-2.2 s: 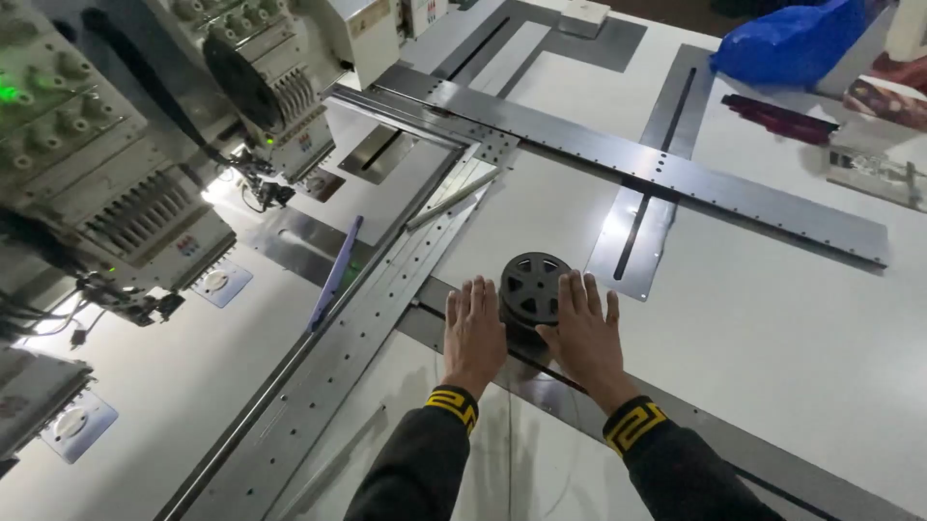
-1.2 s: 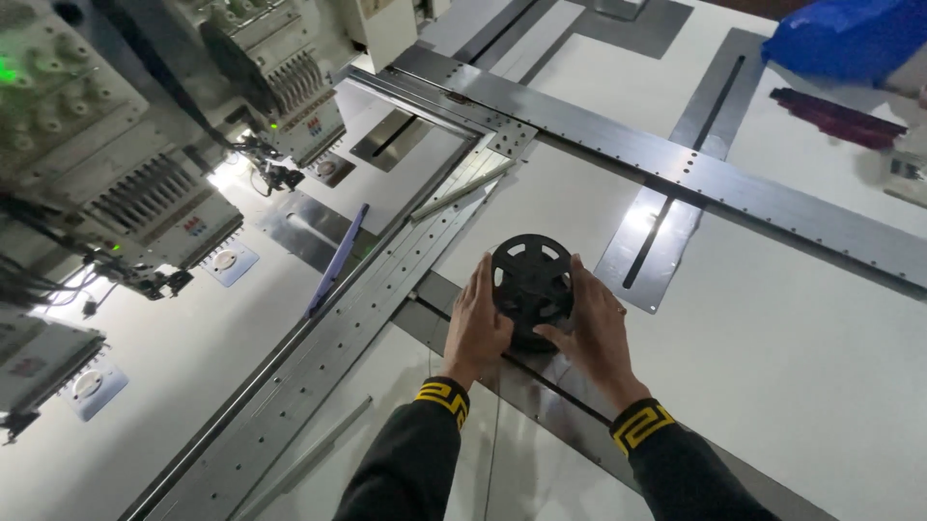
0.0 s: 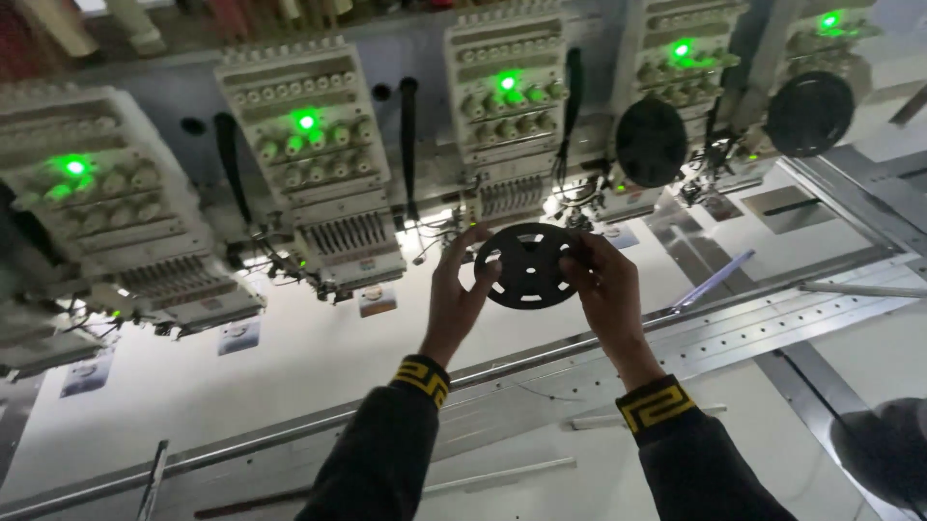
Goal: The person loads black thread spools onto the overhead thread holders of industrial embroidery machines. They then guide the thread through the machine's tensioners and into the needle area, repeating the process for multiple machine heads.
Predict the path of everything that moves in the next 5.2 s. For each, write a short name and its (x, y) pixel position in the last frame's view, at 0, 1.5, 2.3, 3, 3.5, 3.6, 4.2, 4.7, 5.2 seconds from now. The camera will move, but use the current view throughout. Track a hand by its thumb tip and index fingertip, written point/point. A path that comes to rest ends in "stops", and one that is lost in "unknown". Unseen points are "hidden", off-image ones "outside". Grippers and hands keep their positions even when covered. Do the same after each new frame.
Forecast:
black spoked plastic spool: (530, 268) (507, 223) (501, 242) (522, 228) (515, 257) (516, 257) (522, 231) (517, 226) (515, 227)
left hand: (500, 262)/(489, 230) (467, 267)/(479, 268) (446, 250)/(452, 273) (473, 261)/(483, 290) (460, 264)/(472, 278) (465, 250)/(472, 269) (463, 258)/(475, 283) (455, 277)/(475, 274) (483, 273)/(488, 298)
right hand: (564, 259)/(568, 237) (530, 242)/(529, 239) (525, 233)/(527, 202) (544, 214)/(540, 217) (544, 228)/(543, 220) (521, 239)/(525, 227) (542, 226)/(542, 231) (537, 224)/(536, 225) (540, 236)/(518, 226)

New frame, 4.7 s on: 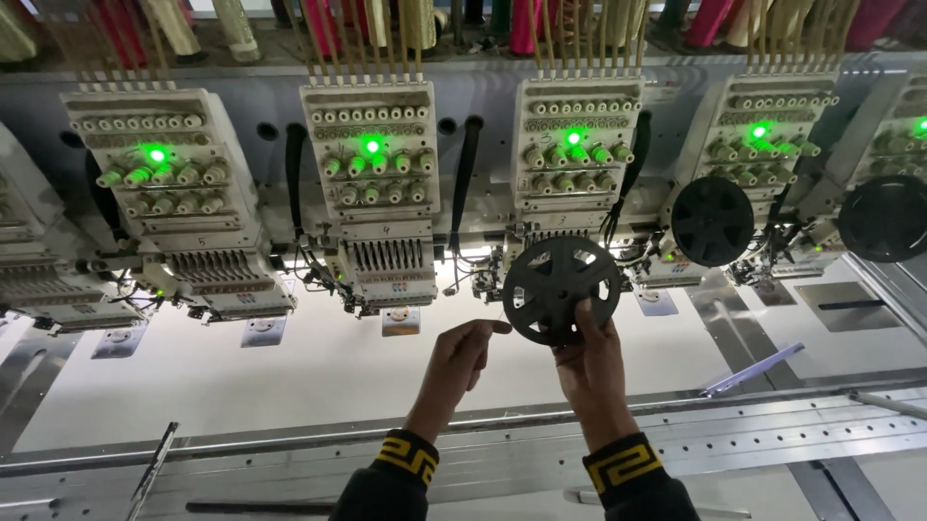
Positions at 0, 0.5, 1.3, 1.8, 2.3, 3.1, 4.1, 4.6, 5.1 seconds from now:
black spoked plastic spool: (561, 289) (557, 287) (555, 322) (554, 296) (521, 289) (468, 241) (483, 226) stops
left hand: (488, 327)/(507, 326) (516, 327)/(517, 354) (499, 301)/(505, 321) (489, 397)/(498, 407) (448, 272)/(484, 266) (462, 252)/(463, 249) (479, 236)/(482, 235) (480, 236)/(473, 224) (487, 237)/(478, 220)
right hand: (582, 291)/(580, 291) (582, 302)/(559, 284) (569, 300)/(569, 291) (578, 274)/(579, 280) (541, 263)/(543, 255) (512, 230)/(510, 214) (502, 226)/(502, 229) (502, 224)/(500, 228) (502, 227)/(495, 209)

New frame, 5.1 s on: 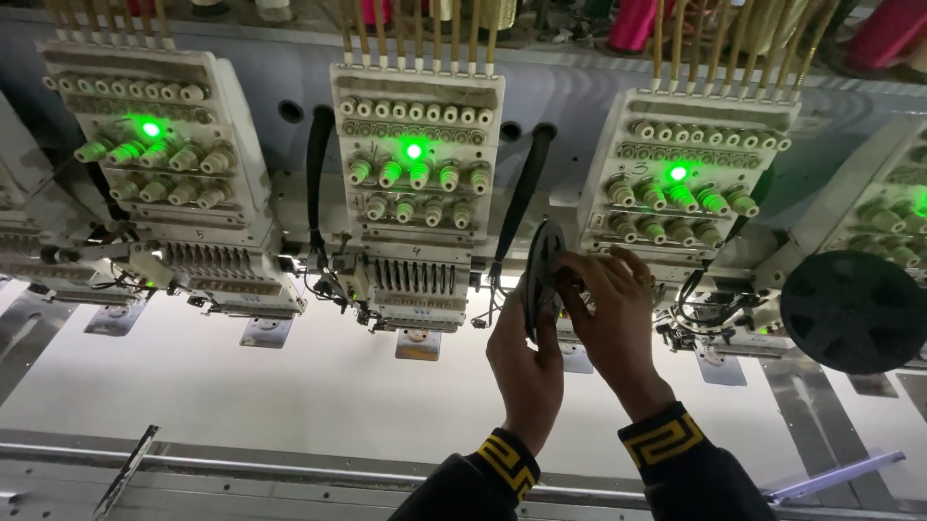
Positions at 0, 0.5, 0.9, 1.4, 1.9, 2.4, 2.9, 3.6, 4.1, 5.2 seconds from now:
black spoked plastic spool: (542, 281) (557, 278) (581, 276) (583, 276) (581, 281) (580, 280) (579, 281) (580, 282) (596, 293) (596, 293)
left hand: (546, 306)/(536, 279) (562, 313)/(551, 273) (589, 321)/(577, 274) (602, 333)/(594, 287) (556, 303)/(560, 270) (558, 289)/(569, 278) (565, 286)/(578, 279) (561, 286)/(570, 272) (525, 308)/(535, 301) (533, 360)/(516, 341)
right hand: (563, 283)/(558, 260) (574, 279)/(578, 236) (604, 299)/(648, 252) (626, 321)/(636, 285) (585, 320)/(597, 313) (577, 328)/(592, 313) (582, 329)/(595, 317) (571, 334)/(589, 318) (604, 359)/(601, 334) (543, 346)/(547, 347)

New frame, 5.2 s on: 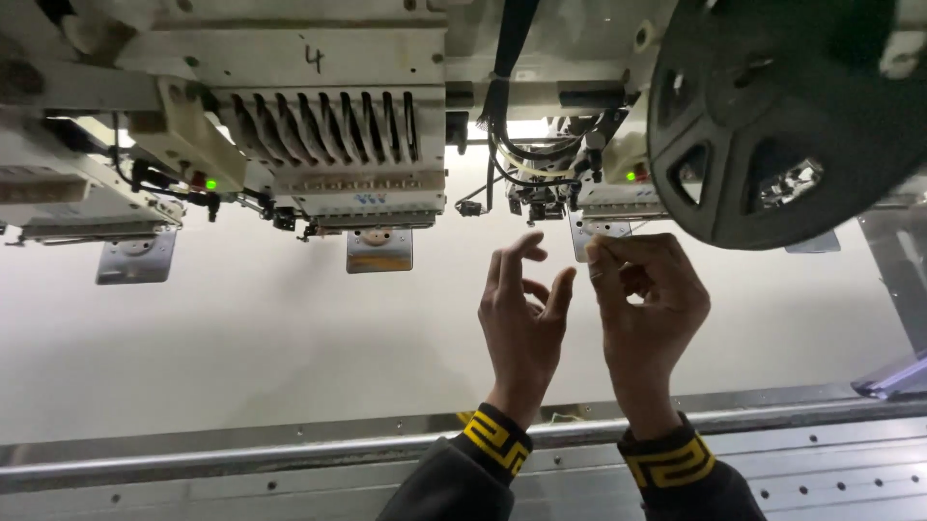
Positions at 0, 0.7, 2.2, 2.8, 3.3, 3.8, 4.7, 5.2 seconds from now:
thin sequin thread strand: (611, 239) (549, 243) (530, 246) (523, 244) (502, 221) (501, 217) (505, 206) (509, 205)
left hand: (571, 266)/(538, 235) (542, 260)/(537, 250) (519, 239)/(519, 237) (506, 234)/(506, 237) (492, 227)/(496, 238) (484, 217)/(489, 224) (491, 208)/(495, 217) (490, 209)/(494, 217)
right hand: (594, 243)/(603, 243) (543, 243)/(547, 241) (535, 248)/(530, 256) (536, 242)/(531, 250) (532, 240)/(525, 248) (528, 247)/(524, 235) (526, 257)/(519, 227) (526, 262)/(521, 228)

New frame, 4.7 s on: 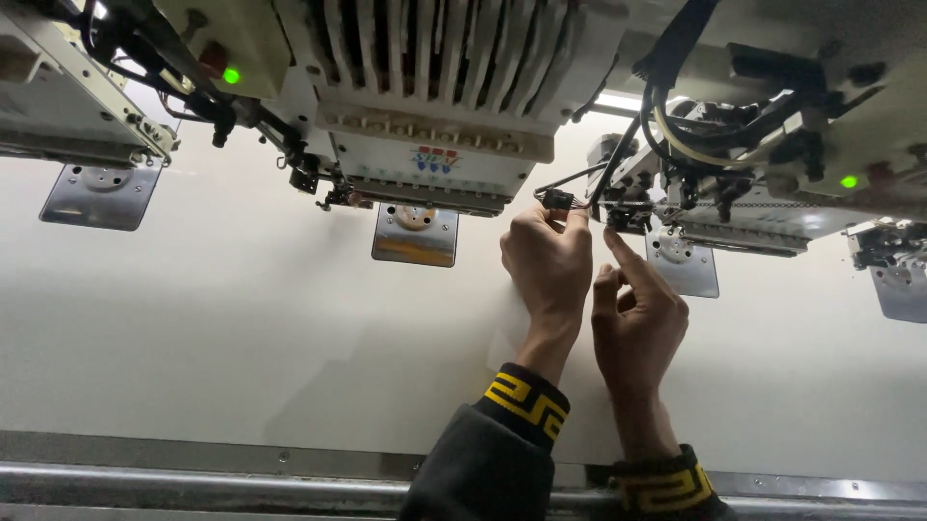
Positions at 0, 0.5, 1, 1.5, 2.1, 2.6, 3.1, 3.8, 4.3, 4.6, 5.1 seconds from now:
right hand: (612, 273)/(611, 234) (609, 279)/(610, 236) (611, 283)/(613, 236) (610, 286)/(609, 239) (607, 288)/(605, 237) stops

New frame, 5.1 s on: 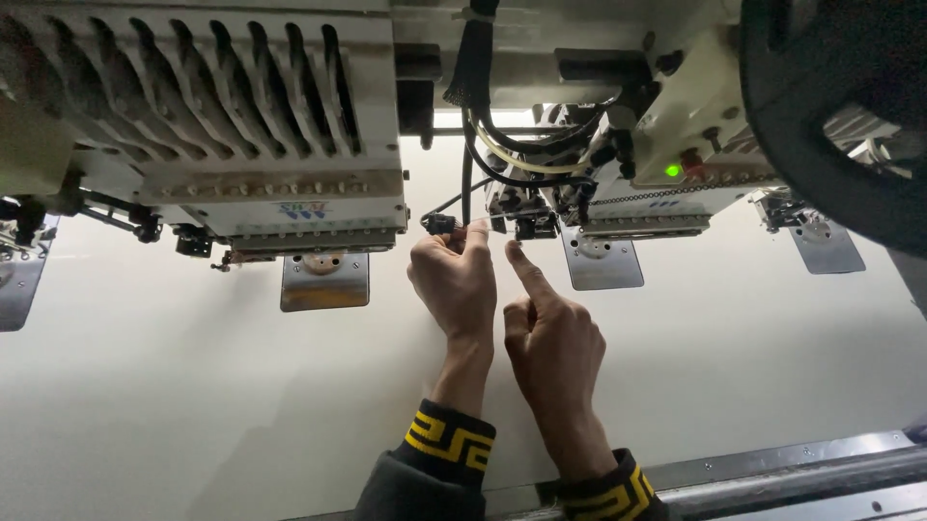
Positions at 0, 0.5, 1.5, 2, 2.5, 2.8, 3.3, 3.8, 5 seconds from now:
left hand: (475, 226)/(481, 251) (481, 222)/(484, 240) (489, 224)/(507, 240) (489, 224)/(510, 237) (487, 224)/(506, 239) (492, 248)/(507, 257) (503, 250)/(519, 248) (487, 244)/(504, 241) (487, 249)/(508, 230)

